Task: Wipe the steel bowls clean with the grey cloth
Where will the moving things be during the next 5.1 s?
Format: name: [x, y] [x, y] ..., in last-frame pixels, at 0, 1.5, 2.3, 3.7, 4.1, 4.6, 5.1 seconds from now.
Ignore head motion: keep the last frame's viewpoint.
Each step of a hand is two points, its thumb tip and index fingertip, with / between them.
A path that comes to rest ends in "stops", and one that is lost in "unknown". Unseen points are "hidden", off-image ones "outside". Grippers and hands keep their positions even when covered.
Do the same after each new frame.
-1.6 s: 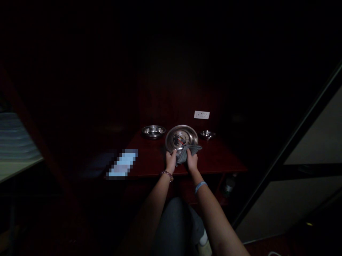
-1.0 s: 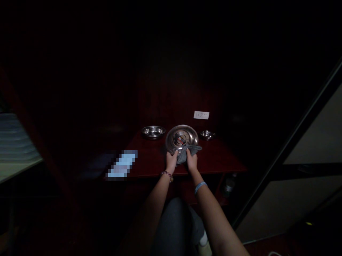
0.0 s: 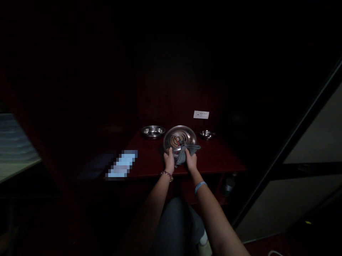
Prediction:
left hand: [171, 148]/[173, 147] [175, 150]/[175, 147] [174, 150]/[175, 148] [170, 147]/[171, 147] [174, 148]/[172, 146] [179, 150]/[178, 147] [181, 151]/[179, 148]

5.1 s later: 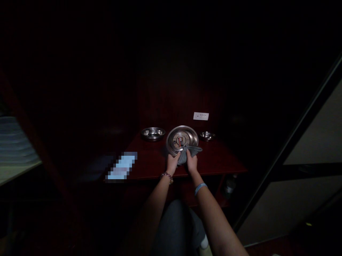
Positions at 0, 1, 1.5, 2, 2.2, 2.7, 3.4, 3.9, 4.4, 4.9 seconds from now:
left hand: [181, 152]/[180, 149] [180, 153]/[179, 151] [179, 152]/[178, 151] [179, 153]/[178, 149] [181, 153]/[180, 151] [181, 153]/[179, 152] [180, 153]/[180, 152] [179, 153]/[178, 153] [177, 152]/[176, 152] [174, 149]/[175, 149]

